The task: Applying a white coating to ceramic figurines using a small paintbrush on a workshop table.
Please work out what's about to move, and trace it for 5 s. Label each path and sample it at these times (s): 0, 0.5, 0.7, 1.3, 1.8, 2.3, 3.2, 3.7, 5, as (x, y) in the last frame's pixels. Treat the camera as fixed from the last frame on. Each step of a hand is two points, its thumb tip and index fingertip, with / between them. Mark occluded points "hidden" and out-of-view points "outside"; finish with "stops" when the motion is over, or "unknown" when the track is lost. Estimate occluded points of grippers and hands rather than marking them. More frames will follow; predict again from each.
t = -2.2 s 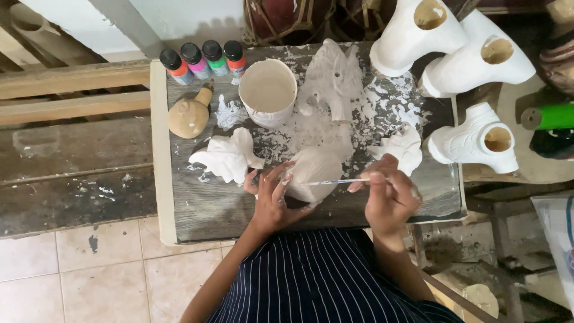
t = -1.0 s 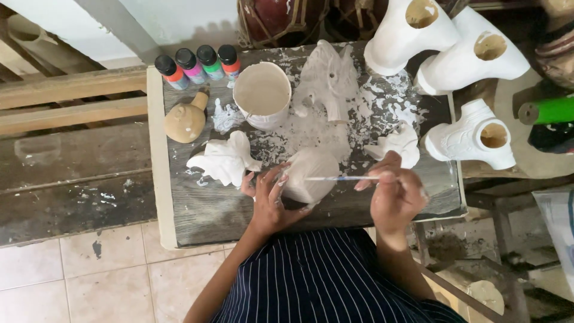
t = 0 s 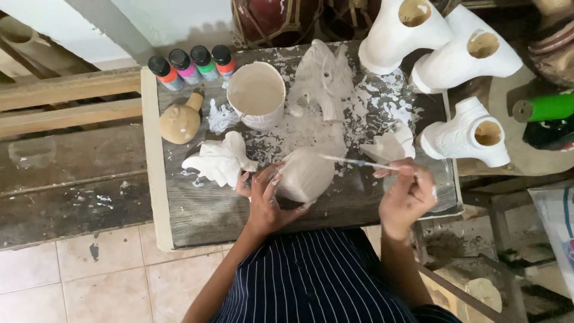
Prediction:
thin paintbrush: (368, 164) (375, 164) (348, 191) (371, 167) (370, 169) (352, 184) (354, 172) (363, 155) (348, 180)
left hand: (309, 200)/(280, 174) (311, 199)/(281, 173) (311, 199)/(279, 171) (311, 199)/(277, 170) (310, 199)/(277, 171) (311, 199)/(277, 170) (311, 199)/(279, 178) (312, 203)/(279, 190) (311, 202)/(278, 185)
right hand: (411, 167)/(399, 168) (419, 171)/(405, 173) (391, 188)/(375, 192) (414, 177)/(407, 178) (415, 180)/(406, 183) (402, 190)/(387, 192) (397, 173)/(382, 177) (403, 149)/(387, 158) (393, 179)/(378, 185)

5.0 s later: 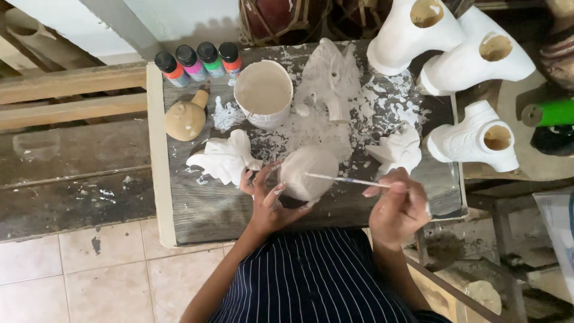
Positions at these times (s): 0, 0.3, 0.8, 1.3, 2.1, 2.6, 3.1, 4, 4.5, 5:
thin paintbrush: (355, 181) (379, 169) (353, 187) (364, 174) (371, 172) (387, 170) (357, 186) (382, 175) (378, 183) (354, 193)
left hand: (316, 201)/(284, 184) (318, 200)/(286, 184) (316, 199)/(283, 178) (315, 197)/(280, 175) (312, 195)/(281, 173) (311, 193)/(279, 172) stops
right hand: (401, 181)/(385, 187) (428, 177)/(409, 181) (396, 190)/(388, 192) (409, 183)/(396, 185) (413, 178)/(402, 180) (433, 185)/(418, 190) (405, 190)/(393, 192) (425, 180)/(411, 184) (429, 186)/(412, 194) (396, 190)/(382, 197)

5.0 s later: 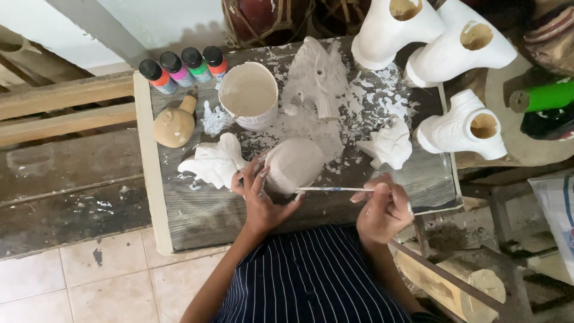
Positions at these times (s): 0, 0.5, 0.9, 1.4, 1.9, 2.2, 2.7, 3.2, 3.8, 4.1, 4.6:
thin paintbrush: (345, 189) (373, 170) (376, 169) (361, 184) (349, 186) (345, 192) (363, 161) (361, 158) (365, 143) (347, 147) (351, 138)
rounded white figurine head: (294, 165) (294, 165) (293, 166) (292, 166) (292, 167) (295, 168) (295, 174) (300, 174) (304, 176) stops
left hand: (304, 192)/(267, 169) (303, 192)/(265, 169) (304, 193)/(265, 168) (302, 192)/(264, 169) (304, 194)/(264, 166) (304, 195)/(264, 167) (307, 203)/(268, 179) (306, 203)/(277, 184) (306, 207)/(283, 192) stops
right hand: (387, 184)/(373, 191) (418, 171)/(408, 179) (422, 173)/(407, 178) (409, 179)/(396, 185) (391, 177)/(378, 187) (392, 187)/(380, 192) (410, 152)/(395, 164) (414, 146)/(399, 158) (403, 136)/(387, 143) (384, 131)/(374, 135) (385, 120)/(372, 129)

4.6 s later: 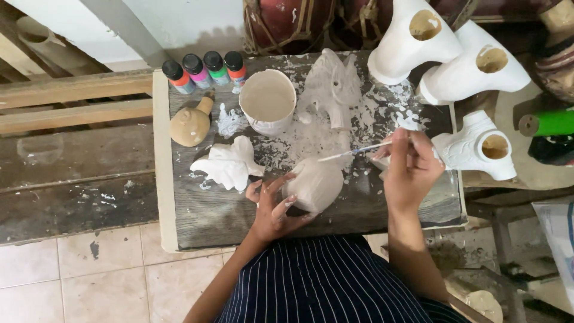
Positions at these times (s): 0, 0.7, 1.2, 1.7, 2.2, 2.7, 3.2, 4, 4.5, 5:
thin paintbrush: (364, 149) (378, 145) (414, 171) (436, 183) (442, 189) (443, 186) (451, 186) (483, 208) (481, 201) (479, 191)
rounded white figurine head: (315, 184) (314, 183) (315, 184) (305, 178) (298, 186) (297, 169) (298, 156) (387, 126) (393, 112) (402, 109)
left hand: (315, 216)/(298, 197) (315, 211)/(297, 193) (317, 206)/(293, 185) (312, 207)/(266, 158) (282, 215)/(252, 162) (260, 178)/(286, 152) (264, 165)/(293, 146) (392, 156)/(349, 95) (395, 145)/(373, 88) (407, 140)/(386, 86)
right hand: (400, 133)/(386, 141) (413, 133)/(402, 141) (472, 169)/(448, 181) (498, 189)/(476, 202) (506, 192)/(484, 202) (495, 185)/(481, 188) (509, 188)/(501, 180) (550, 223)/(538, 226) (546, 212)/(527, 217) (544, 200)/(526, 209)

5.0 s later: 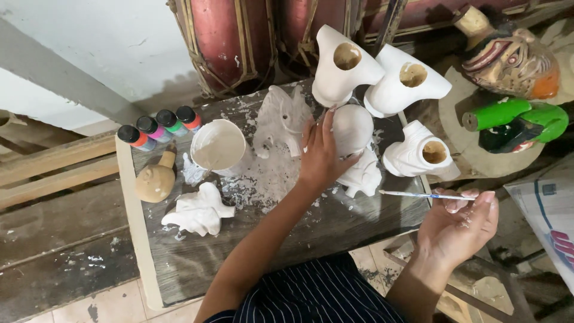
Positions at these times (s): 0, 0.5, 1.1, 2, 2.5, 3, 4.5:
thin paintbrush: (431, 196) (430, 196) (428, 195) (378, 171) (352, 179) (375, 170) (357, 168)
rounded white figurine head: (349, 130) (348, 132) (341, 132) (336, 135) stops
left hand: (362, 156)/(329, 112) (362, 161)/(334, 109) (350, 163)/(325, 112) (332, 177)/(305, 137) (332, 170)/(304, 133) (328, 170)/(307, 138) (301, 211)/(304, 187)
right hand: (488, 196)/(474, 206) (487, 196)/(472, 203) (484, 196)/(472, 204) (391, 175)/(386, 173) (371, 181)/(366, 186) (389, 179)/(387, 177) (367, 169)/(361, 171)

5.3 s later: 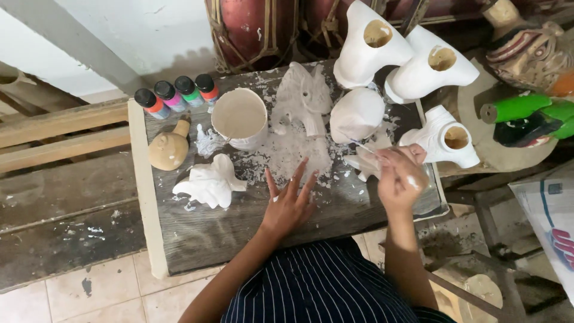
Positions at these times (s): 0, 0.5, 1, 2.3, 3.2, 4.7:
thin paintbrush: (370, 150) (394, 144) (395, 128) (380, 159) (399, 164) (373, 174)
left hand: (312, 196)/(318, 171) (311, 195)/(317, 170) (312, 193)/(318, 169) (310, 193)/(315, 169) (312, 195)/(317, 170) (290, 190)/(268, 174)
right hand: (383, 153)/(378, 154) (414, 159)/(403, 155) (420, 160)/(410, 154) (394, 158)/(387, 162) (421, 176)/(411, 175) (414, 172)/(402, 174)

